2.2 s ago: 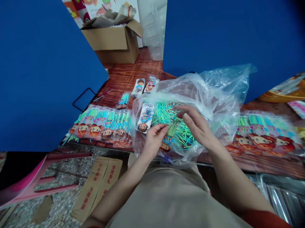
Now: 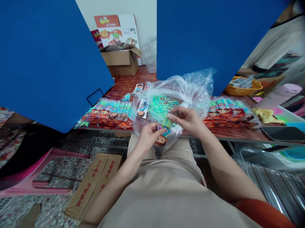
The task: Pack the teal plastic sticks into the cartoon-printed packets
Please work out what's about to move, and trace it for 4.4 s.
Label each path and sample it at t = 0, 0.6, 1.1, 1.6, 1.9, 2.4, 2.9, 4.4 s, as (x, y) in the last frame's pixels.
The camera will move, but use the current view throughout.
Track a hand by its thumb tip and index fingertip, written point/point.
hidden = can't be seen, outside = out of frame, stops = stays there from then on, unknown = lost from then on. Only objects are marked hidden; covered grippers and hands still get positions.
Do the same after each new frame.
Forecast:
cartoon-printed packet of teal sticks: (164, 132) (160, 131) (159, 125) (155, 116) (154, 114) (159, 115) (160, 113) hidden
left hand: (170, 130)/(165, 130) (167, 127)/(163, 128) (165, 121)/(162, 122) (160, 112)/(158, 116) (160, 111)/(158, 114) (162, 111)/(161, 111) (162, 109)/(162, 110) unknown
right hand: (168, 118)/(170, 118) (162, 123)/(166, 118) (162, 114)/(163, 106) (157, 108)/(160, 100) (158, 102)/(159, 100) (163, 103)/(160, 104) (164, 101)/(161, 101) (162, 97)/(159, 97)

